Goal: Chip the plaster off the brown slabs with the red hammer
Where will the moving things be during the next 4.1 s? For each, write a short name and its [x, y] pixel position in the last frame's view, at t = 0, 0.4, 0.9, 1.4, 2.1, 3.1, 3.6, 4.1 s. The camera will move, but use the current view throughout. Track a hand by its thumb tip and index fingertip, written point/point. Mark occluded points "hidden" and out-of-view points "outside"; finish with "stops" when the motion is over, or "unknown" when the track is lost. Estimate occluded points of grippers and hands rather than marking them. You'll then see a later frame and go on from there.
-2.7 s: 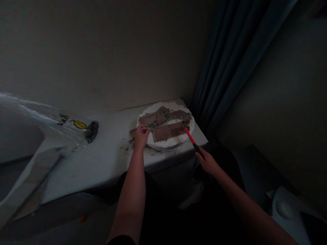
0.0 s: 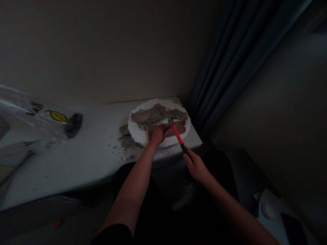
red hammer with black grip: [180, 140] [181, 138] [178, 139] [180, 142] [181, 143] [186, 139] stops
left hand: [169, 130]/[168, 131] [167, 130]/[167, 126] [150, 128]/[152, 125] [130, 143]/[130, 141] [132, 144]/[131, 144] [169, 129]/[168, 128] stops
right hand: [185, 155]/[181, 146] [185, 154]/[182, 144] [183, 156]/[180, 147] [184, 157]/[182, 149] [185, 157]/[182, 150] [190, 152]/[188, 146] stops

